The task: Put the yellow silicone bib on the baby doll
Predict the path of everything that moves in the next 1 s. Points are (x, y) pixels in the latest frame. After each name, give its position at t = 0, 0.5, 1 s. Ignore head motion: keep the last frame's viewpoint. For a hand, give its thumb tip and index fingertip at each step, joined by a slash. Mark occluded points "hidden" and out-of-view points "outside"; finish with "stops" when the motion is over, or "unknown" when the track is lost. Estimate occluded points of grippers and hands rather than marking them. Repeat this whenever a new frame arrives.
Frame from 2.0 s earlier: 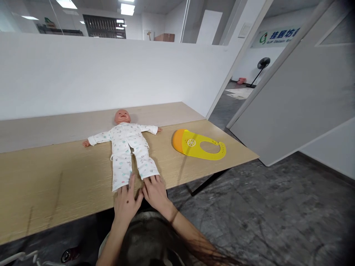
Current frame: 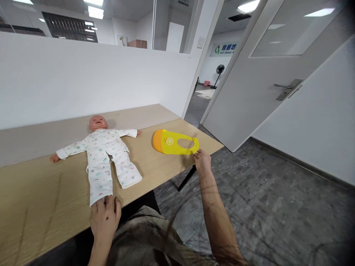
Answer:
left hand: (116, 201)/(114, 200) (116, 199)/(112, 198) (110, 207)/(114, 200)
right hand: (197, 152)/(200, 151) (186, 152)/(187, 151) (181, 140)/(179, 139)

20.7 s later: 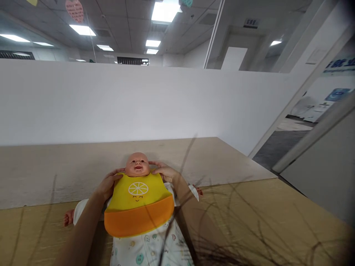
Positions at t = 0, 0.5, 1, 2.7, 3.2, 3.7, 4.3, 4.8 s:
yellow silicone bib: (139, 196) (138, 196) (138, 196) (138, 198) (140, 207) (138, 210) stops
left hand: (125, 177)/(126, 170) (126, 177)/(125, 168) (127, 177)/(125, 167) (114, 185)/(111, 179) (102, 215)/(103, 203) unknown

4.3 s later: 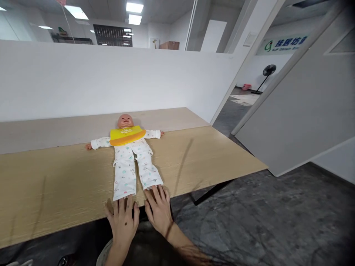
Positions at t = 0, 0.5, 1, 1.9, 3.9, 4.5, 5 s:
left hand: (133, 206)/(133, 195) (135, 201)/(135, 194) (133, 201)/(135, 192) (134, 206)/(137, 195) (108, 146)/(109, 147) stops
right hand: (149, 201)/(144, 190) (145, 197)/(145, 186) (140, 199)/(137, 189) (141, 204)/(136, 193) (149, 139)/(147, 139) (151, 141)/(150, 140) (149, 140)/(151, 138)

